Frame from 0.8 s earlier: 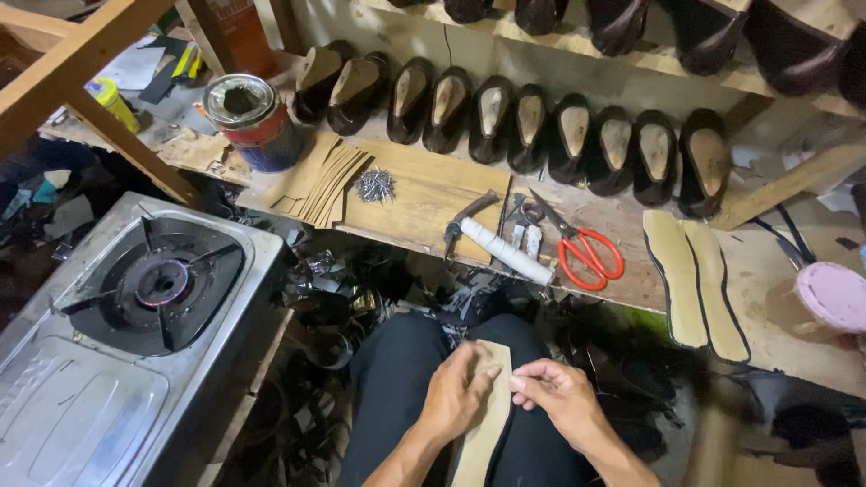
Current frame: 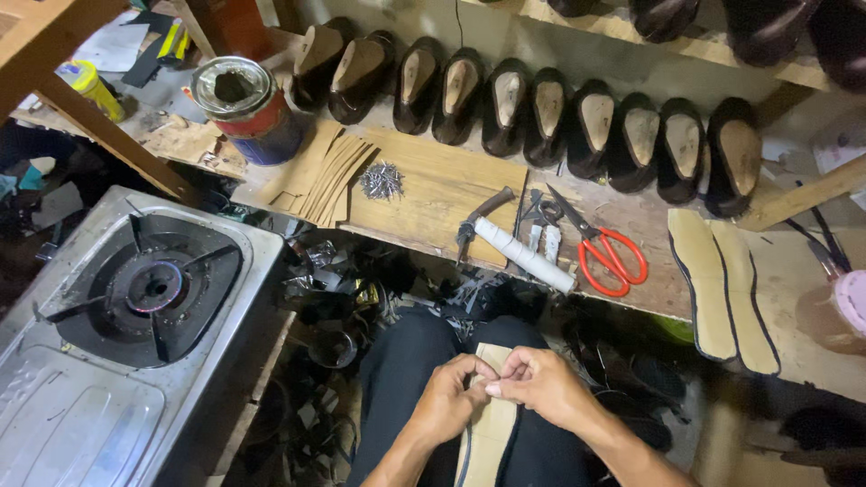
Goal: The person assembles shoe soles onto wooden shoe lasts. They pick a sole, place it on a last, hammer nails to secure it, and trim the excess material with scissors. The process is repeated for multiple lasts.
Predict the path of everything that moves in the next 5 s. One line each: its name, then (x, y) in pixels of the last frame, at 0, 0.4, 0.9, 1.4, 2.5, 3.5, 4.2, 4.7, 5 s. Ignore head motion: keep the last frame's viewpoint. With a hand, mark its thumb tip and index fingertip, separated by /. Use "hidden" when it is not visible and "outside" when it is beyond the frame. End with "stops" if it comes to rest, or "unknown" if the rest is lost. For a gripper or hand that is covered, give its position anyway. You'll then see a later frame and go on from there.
hammer with white wrapped handle: (511, 249) (501, 237) (542, 396) (555, 398) (498, 243) (502, 250) stops
red-handled scissors: (595, 243) (595, 243) (595, 243) (595, 243) (595, 243) (497, 429) (493, 452) (494, 439) (533, 387)
wooden shoe last with tan sole: (490, 422) (492, 415) (488, 423) (491, 424) (451, 414) (416, 425) (429, 446) (441, 445) (472, 444)
left hand: (489, 386)/(491, 382) (494, 381)/(492, 381) (491, 381)/(490, 380) (498, 387)/(493, 380) (443, 426)/(441, 354) (382, 378)/(396, 347) (395, 419)/(412, 381) (416, 419)/(434, 391) (448, 413)/(460, 377)
right hand: (491, 381)/(503, 378) (496, 266)/(497, 240) (550, 409)/(545, 384) (566, 428)/(560, 406) (526, 251)/(526, 230) (494, 448)/(497, 426) (495, 455)/(499, 443) (500, 455)/(502, 437) (500, 422)/(507, 398)

